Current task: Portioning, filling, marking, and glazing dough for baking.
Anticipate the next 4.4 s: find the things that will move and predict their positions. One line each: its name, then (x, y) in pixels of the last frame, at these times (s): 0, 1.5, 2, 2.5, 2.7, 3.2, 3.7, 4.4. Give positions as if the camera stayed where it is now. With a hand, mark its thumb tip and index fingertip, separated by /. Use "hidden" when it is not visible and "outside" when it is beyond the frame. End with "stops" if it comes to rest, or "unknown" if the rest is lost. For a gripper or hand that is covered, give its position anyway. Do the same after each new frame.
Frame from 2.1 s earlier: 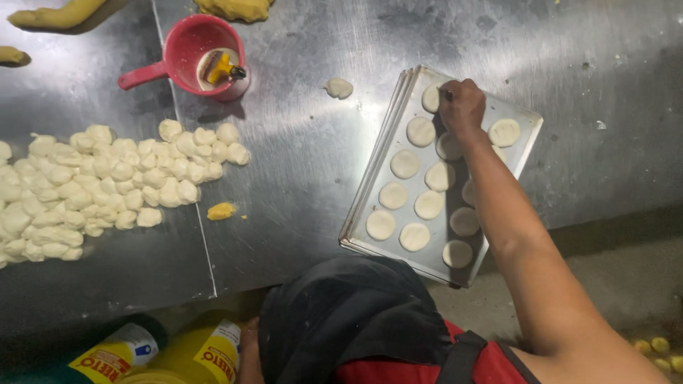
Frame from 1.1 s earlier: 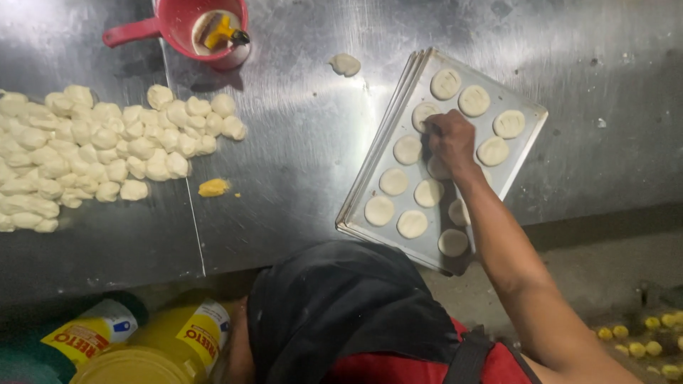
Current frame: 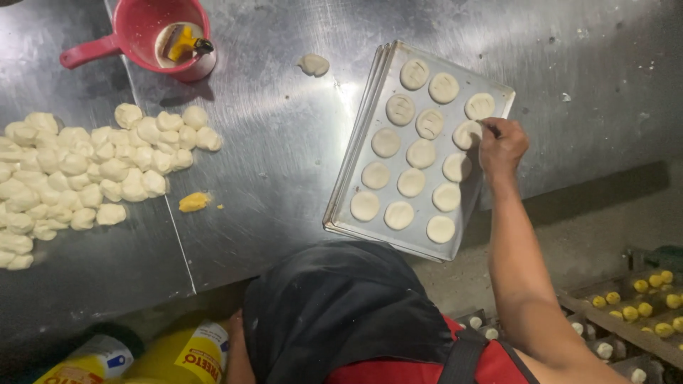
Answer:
small razor blade: (483, 126) (462, 171) (451, 178) (422, 153) (420, 157) (393, 147) (387, 165) (372, 198)
left hand: (243, 300)/(253, 307) (245, 294)/(243, 291) (253, 286)/(261, 285) (257, 295)/(258, 294) (256, 296)/(261, 299) (250, 300)/(259, 301) (251, 307)/(259, 309) (251, 299)/(258, 298)
right hand: (485, 125)/(483, 119) (464, 174)/(466, 168) (449, 177)/(449, 173) (420, 153)/(421, 148) (416, 158)/(417, 153) (392, 147)/(393, 142) (388, 168)/(383, 161) (378, 207)/(370, 198)

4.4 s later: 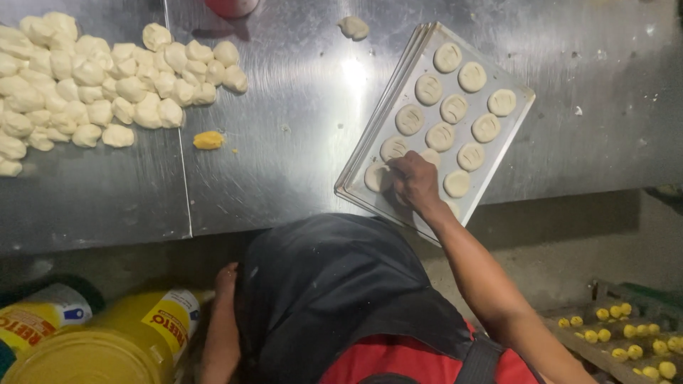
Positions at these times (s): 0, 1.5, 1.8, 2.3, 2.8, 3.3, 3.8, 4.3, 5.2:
small razor blade: (390, 167) (439, 165) (423, 168) (471, 180) (459, 200) (448, 221) (423, 148) (337, 36) (327, 26)
red plastic dipper: (232, 5) (232, 5) (232, 5) (232, 5) (232, 5) (232, 5) (232, 5) (232, 5) outside
left hand: (237, 262)/(243, 263) (250, 274)/(251, 273) (253, 274)/(253, 273) (256, 273)/(256, 273) (257, 263)/(253, 265) (262, 261)/(259, 260) (231, 259)/(229, 262) (178, 308)/(179, 308) outside
right hand: (393, 177)/(388, 167) (435, 168)/(432, 160) (424, 168)/(420, 164) (465, 179)/(464, 173) (457, 200)/(455, 195) (450, 223)/(446, 216) (423, 152)/(427, 144) (333, 37)/(358, 23) (348, 200)/(352, 193)

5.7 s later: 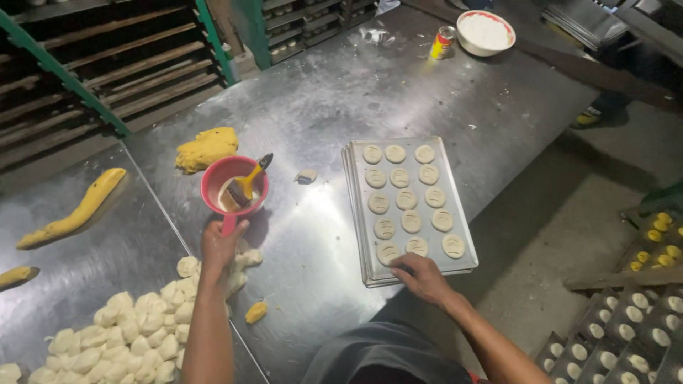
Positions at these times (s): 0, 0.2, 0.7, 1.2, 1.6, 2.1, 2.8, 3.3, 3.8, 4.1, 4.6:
red plastic dipper: (235, 188) (267, 207) (319, 250) (337, 245) (332, 250) (345, 244) (296, 250) (297, 315) (311, 279) (294, 263) (262, 244)
yellow-handled pastry brush: (248, 182) (280, 201) (332, 241) (349, 241) (349, 245) (367, 245) (402, 221) (419, 123) (448, 140) (406, 241) (384, 137)
left hand: (246, 225)/(234, 231) (274, 252)/(267, 257) (321, 300)/(318, 298) (342, 295)/(336, 295) (337, 304)/(331, 302) (354, 300)/(349, 296) (332, 297)/(323, 298) (343, 348)/(333, 353) (346, 320)/(337, 322) (330, 306)/(321, 308) (291, 288)/(284, 289)
right hand: (395, 270)/(393, 264) (370, 257)/(367, 234) (355, 237)/(360, 218) (344, 250)/(350, 238) (342, 250)/(344, 248) (361, 248)/(362, 244) (399, 220)/(401, 223) (414, 132)/(415, 130) (449, 155)/(447, 152) (411, 235)/(409, 229) (389, 129)/(400, 129)

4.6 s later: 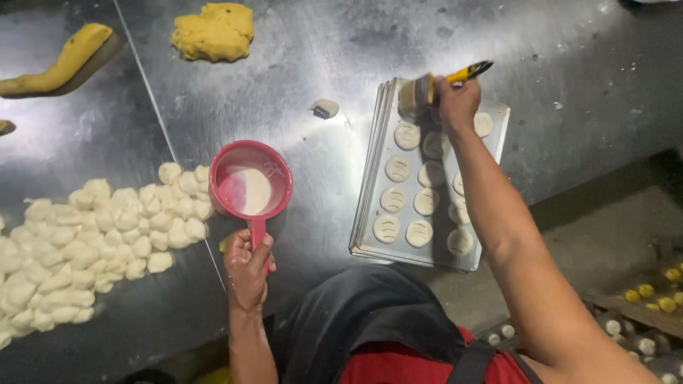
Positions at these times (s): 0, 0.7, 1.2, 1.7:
red plastic dipper: (251, 181) (262, 156) (259, 169) (302, 192)
yellow-handled pastry brush: (442, 84) (481, 174) (479, 248) (377, 178)
left hand: (270, 238)/(263, 236) (265, 218)/(259, 212) (264, 230)/(257, 222) (296, 245)/(294, 239)
right hand: (453, 76)/(465, 81) (466, 166)/(471, 170) (462, 235)/(469, 237) (358, 192)/(370, 174)

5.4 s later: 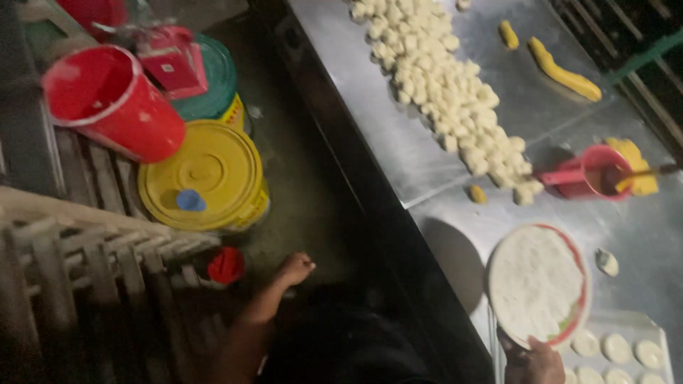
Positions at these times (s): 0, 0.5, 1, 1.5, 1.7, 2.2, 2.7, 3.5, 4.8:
red-rimmed bowl of flour: (539, 286) (371, 108) (291, 27) outside outside outside outside outside outside
left hand: (316, 265)/(309, 265) (278, 172)/(276, 175) (253, 47)/(261, 47) outside outside outside outside outside outside
right hand: (533, 360)/(530, 354) (402, 125)/(399, 123) (333, 33)/(329, 37) outside outside outside outside outside (307, 33)/(311, 44)

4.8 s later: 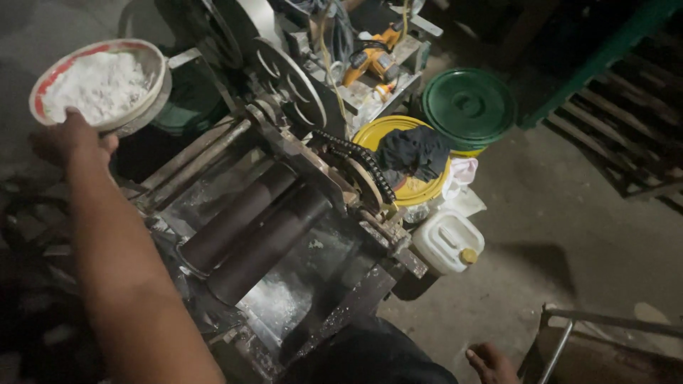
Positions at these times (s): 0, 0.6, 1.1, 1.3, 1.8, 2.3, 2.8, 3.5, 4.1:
left hand: (64, 114)/(64, 131) (362, 218)/(356, 222) outside/(398, 382) outside outside outside outside outside outside
right hand: (468, 347)/(471, 351) outside outside outside outside outside outside outside outside

